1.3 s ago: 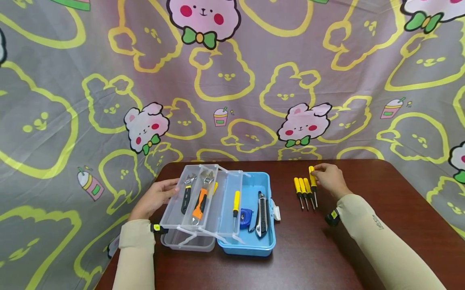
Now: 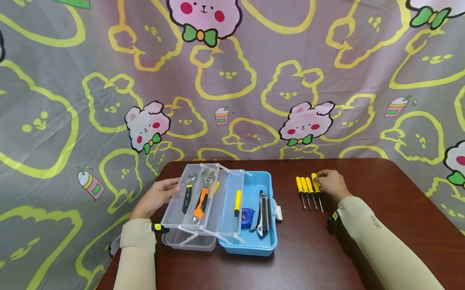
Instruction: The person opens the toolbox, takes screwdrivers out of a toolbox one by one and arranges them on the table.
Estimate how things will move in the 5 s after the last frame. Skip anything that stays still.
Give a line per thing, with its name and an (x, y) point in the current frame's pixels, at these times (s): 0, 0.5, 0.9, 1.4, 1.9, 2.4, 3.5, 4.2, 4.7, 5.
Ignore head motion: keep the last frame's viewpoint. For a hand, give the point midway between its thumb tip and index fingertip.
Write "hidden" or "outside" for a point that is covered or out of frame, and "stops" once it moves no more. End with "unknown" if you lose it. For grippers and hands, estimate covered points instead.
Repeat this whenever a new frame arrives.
right hand: (315, 177) (315, 179) (315, 180) (314, 181) (314, 181) (314, 182) (319, 178) (304, 170) (291, 169) (284, 170)

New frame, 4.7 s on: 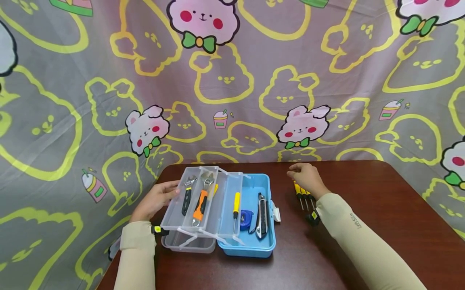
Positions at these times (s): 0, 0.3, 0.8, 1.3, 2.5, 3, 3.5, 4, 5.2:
right hand: (289, 171) (282, 172) (271, 173) (257, 173) (235, 174) (228, 175) (220, 179) (214, 185) (213, 187)

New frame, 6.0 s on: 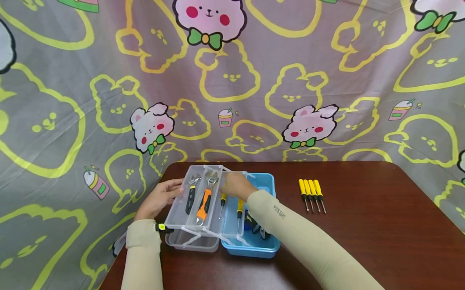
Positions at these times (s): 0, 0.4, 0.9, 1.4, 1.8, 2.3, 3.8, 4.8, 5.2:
yellow and black screwdriver: (223, 200) (227, 198) (228, 195) (228, 191) (227, 189) (228, 187) (239, 182) (249, 180) (254, 180)
right hand: (224, 191) (224, 186) (226, 187) (225, 181) (225, 176) (226, 174) (236, 168) (246, 168) (251, 167)

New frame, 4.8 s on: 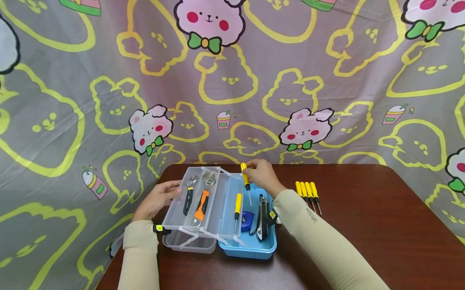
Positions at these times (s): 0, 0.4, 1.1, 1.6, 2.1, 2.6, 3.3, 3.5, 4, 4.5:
yellow and black screwdriver: (246, 181) (251, 181) (257, 181) (261, 181) (267, 180) (273, 181) (279, 181) (281, 181) (284, 180) (288, 179)
right hand: (244, 169) (249, 168) (255, 168) (259, 167) (266, 167) (271, 167) (278, 167) (280, 167) (283, 167) (286, 166)

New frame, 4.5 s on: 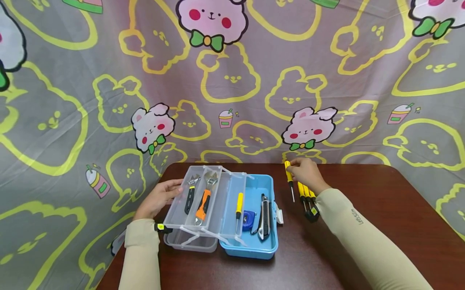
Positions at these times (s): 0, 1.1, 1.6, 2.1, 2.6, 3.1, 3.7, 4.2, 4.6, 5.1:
yellow and black screwdriver: (290, 179) (302, 179) (307, 181) (313, 182) (317, 183) (320, 185) (323, 187) (325, 191) (325, 192) (326, 195)
right hand: (288, 166) (301, 167) (307, 168) (312, 170) (316, 170) (319, 174) (322, 176) (323, 179) (324, 181) (324, 185)

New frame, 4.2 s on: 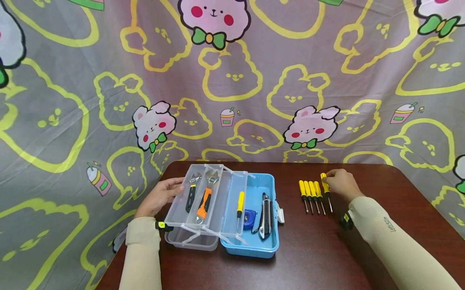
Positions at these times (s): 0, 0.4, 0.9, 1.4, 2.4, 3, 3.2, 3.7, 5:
right hand: (325, 178) (325, 181) (326, 184) (325, 186) (324, 188) (323, 188) (323, 188) (323, 189) (318, 179)

